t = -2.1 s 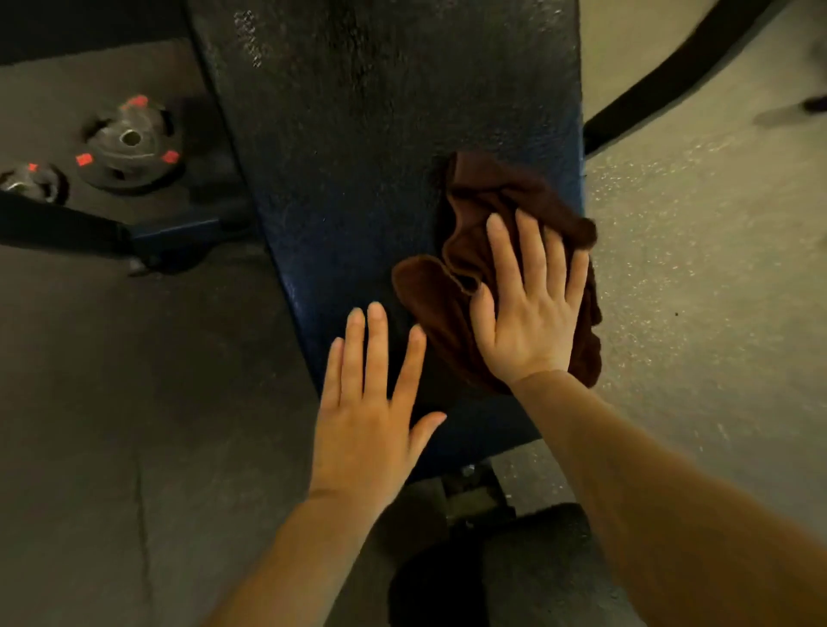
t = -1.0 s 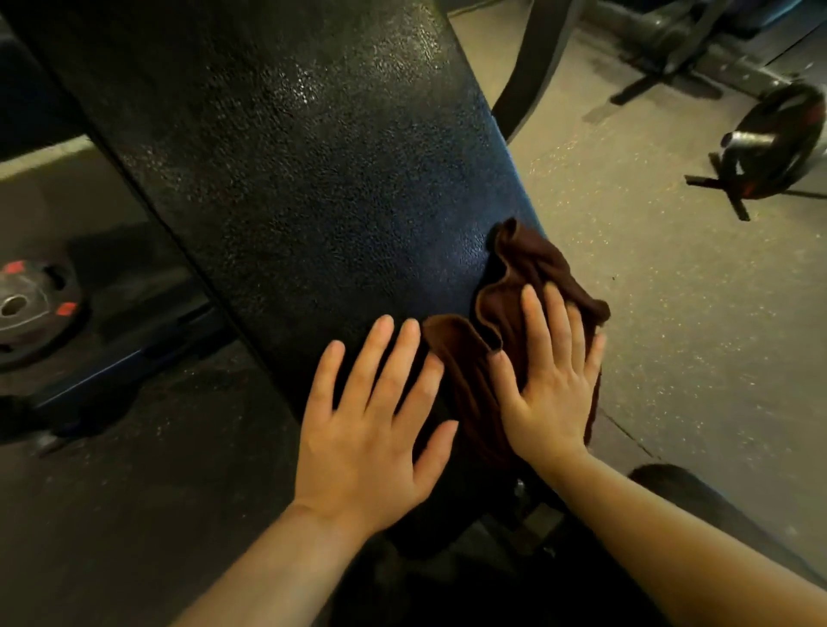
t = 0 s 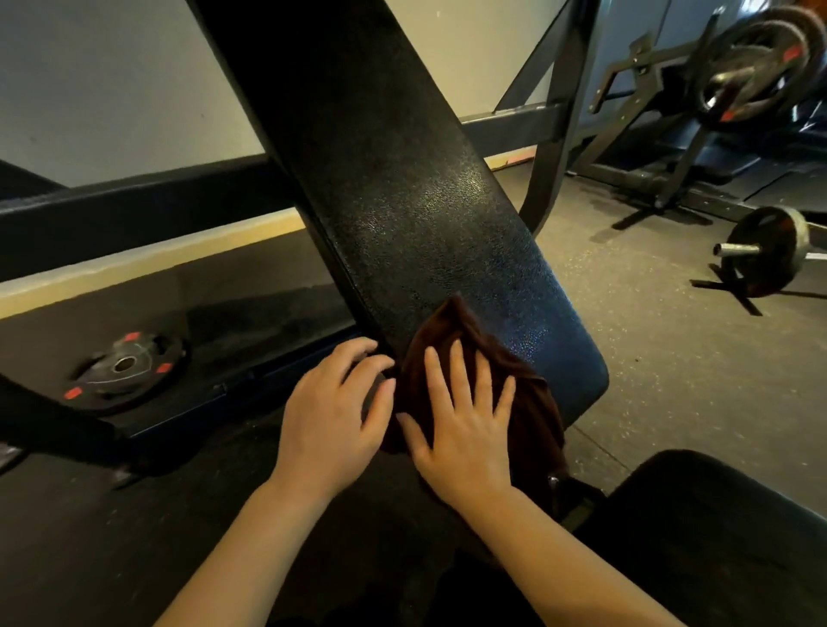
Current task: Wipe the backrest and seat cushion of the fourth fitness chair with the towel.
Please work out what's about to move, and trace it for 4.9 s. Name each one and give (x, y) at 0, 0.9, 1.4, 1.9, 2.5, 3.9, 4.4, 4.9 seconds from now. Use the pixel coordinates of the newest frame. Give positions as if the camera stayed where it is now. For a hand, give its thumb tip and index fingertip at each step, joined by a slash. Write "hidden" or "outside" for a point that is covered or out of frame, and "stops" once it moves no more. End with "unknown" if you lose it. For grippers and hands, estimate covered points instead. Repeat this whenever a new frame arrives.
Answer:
dark brown towel: (478, 401) (474, 421) (432, 314) (447, 243) (475, 289) (522, 343) (493, 419) (533, 410)
left hand: (389, 381)/(387, 365) (343, 432)/(348, 424) (372, 248)/(367, 230) (427, 207)/(422, 179) (409, 192)/(398, 191) (451, 292)/(452, 262) (453, 291)/(460, 278) (455, 310)/(453, 275)
right hand: (403, 417)/(432, 357) (395, 438)/(440, 350) (354, 254)/(375, 191) (401, 180)/(414, 125) (435, 256)/(465, 221) (512, 293)/(530, 271) (454, 490)/(445, 392) (540, 449)/(513, 382)

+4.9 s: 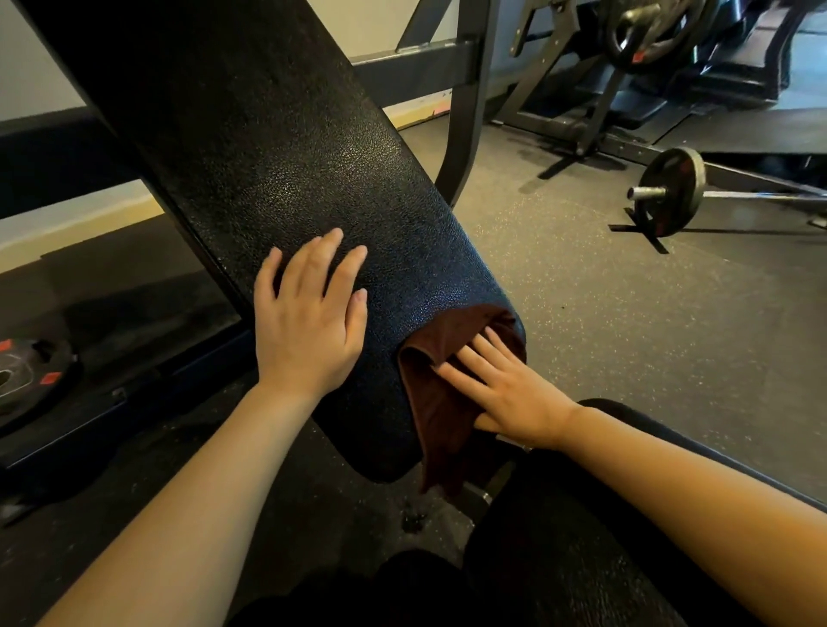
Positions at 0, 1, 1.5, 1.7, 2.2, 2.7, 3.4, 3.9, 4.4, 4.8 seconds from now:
dark brown towel: (455, 381) (640, 382) (559, 510) (538, 487) (585, 467) (568, 472) (606, 474) (727, 562) outside outside
left hand: (354, 287)/(348, 246) (429, 348)/(426, 331) (434, 373)/(432, 346) (430, 371)/(428, 349) (423, 369)/(421, 347) (423, 372)/(424, 351) (422, 372)/(419, 352) outside/(702, 552) (698, 615)/(677, 517) (696, 619)/(671, 523)
right hand: (465, 419)/(433, 354) outside/(649, 260) (542, 557)/(519, 497) (514, 502)/(505, 453) (548, 500)/(557, 446) (543, 448)/(536, 411) (578, 468)/(580, 413) (681, 534)/(669, 457) outside outside

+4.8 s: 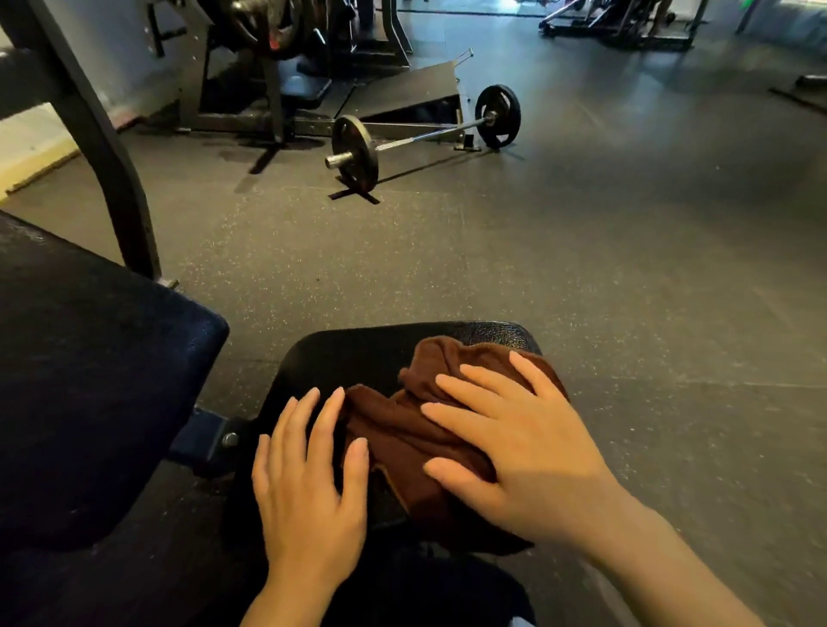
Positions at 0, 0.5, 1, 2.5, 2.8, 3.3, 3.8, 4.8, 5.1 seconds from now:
dark brown towel: (452, 433) (466, 429) (471, 430) (316, 438) (302, 423) (307, 441) (329, 441) (327, 437) (407, 450)
left hand: (351, 441)/(336, 392) (355, 438)/(338, 391) (362, 441)/(360, 392) (79, 433)/(73, 405) (74, 437)/(65, 404) (77, 437)/(68, 401) (77, 438)/(69, 404) (77, 445)/(55, 398) (143, 450)/(112, 408)
right hand: (429, 460)/(423, 414) (471, 378)/(449, 370) (495, 378)/(468, 358) (203, 547)/(208, 465) (240, 450)/(245, 382) (219, 493)/(228, 441) (267, 528)/(245, 456) (271, 516)/(244, 466) (416, 518)/(366, 442)

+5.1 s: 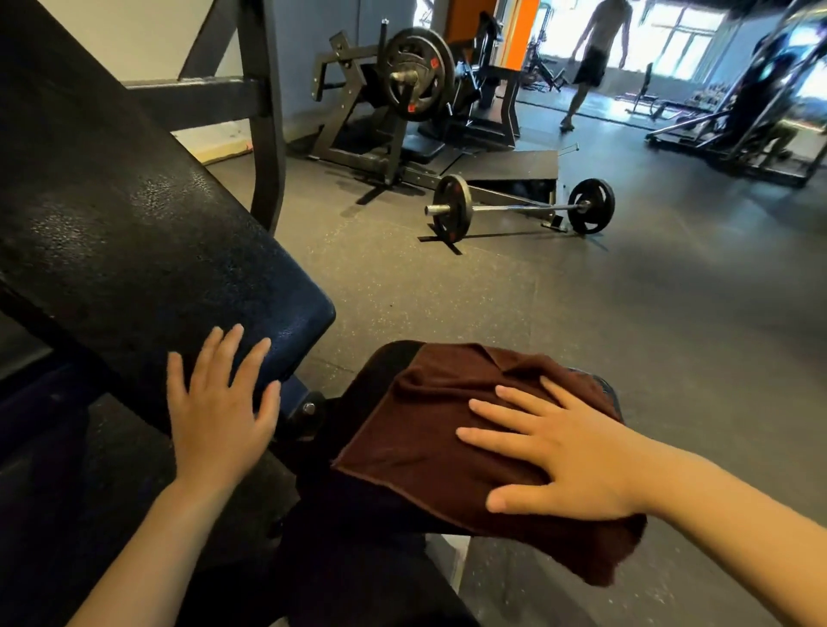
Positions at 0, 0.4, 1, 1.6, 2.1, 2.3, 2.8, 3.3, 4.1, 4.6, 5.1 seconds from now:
dark brown towel: (491, 446) (520, 442) (406, 417) (185, 381) (201, 385) (266, 357) (298, 335) (293, 298) (355, 294) (463, 374) (384, 431)
left hand: (273, 383)/(255, 345) (334, 387)/(340, 373) (154, 445)/(159, 426) (28, 522)/(20, 495) (64, 462)/(67, 442) (127, 404)/(133, 385) (206, 320)/(197, 294) (201, 318)/(192, 287) (198, 325)/(179, 298) (245, 337)/(226, 310) (242, 338)/(222, 310)
right hand: (493, 502)/(451, 432) (495, 451)/(466, 408) (344, 367)/(349, 373) (131, 414)/(100, 363) (155, 378)/(179, 319) (230, 317)/(255, 278) (277, 297)/(300, 292) (247, 264)/(271, 246) (309, 250)/(326, 242) (393, 379)/(387, 348) (310, 478)/(289, 449)

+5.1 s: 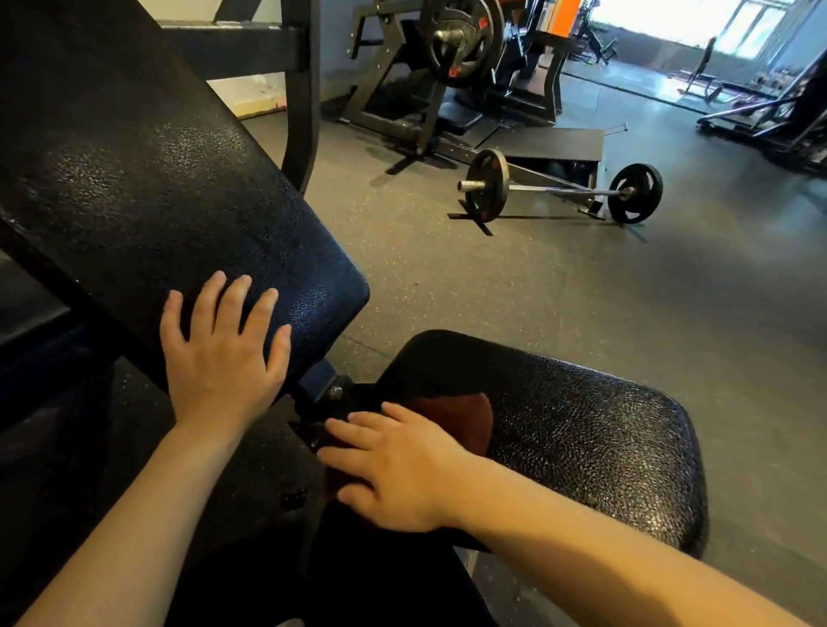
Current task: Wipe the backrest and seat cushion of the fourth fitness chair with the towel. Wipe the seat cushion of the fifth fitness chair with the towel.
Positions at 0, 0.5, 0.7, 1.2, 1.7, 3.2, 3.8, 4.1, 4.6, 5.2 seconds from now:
dark brown towel: (420, 433) (643, 439) (496, 466) (650, 490) (420, 429) (312, 427) (206, 461) (138, 537) outside hidden
left hand: (274, 320)/(254, 286) (275, 325)/(255, 292) (278, 322)/(256, 295) (281, 347)/(270, 314) (281, 354)/(277, 323) (267, 407)/(263, 387) (104, 464)/(113, 448) (56, 529)/(45, 496) outside unknown
right hand: (340, 479)/(317, 442) (553, 408)/(542, 380) (398, 456)/(401, 412) (570, 469)/(566, 441) (337, 439)/(337, 398) (295, 358)/(284, 350) (209, 393)/(160, 387) (126, 503)/(132, 476) outside unknown

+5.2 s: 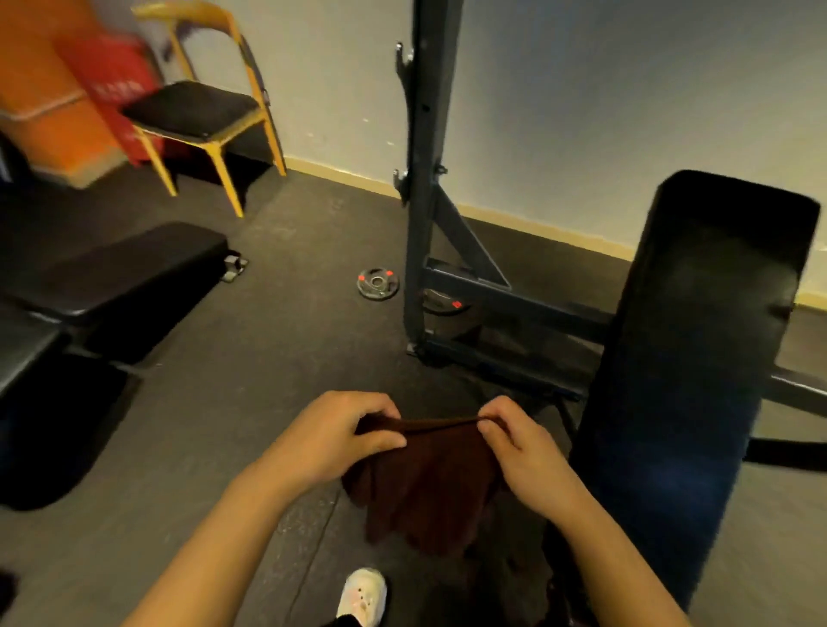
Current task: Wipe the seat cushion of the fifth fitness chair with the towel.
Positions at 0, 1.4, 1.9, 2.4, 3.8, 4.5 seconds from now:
dark brown towel: (426, 476) outside outside outside outside outside
left hand: (407, 442)/(404, 435) outside outside outside outside outside
right hand: (477, 421)/(473, 431) outside outside outside outside outside

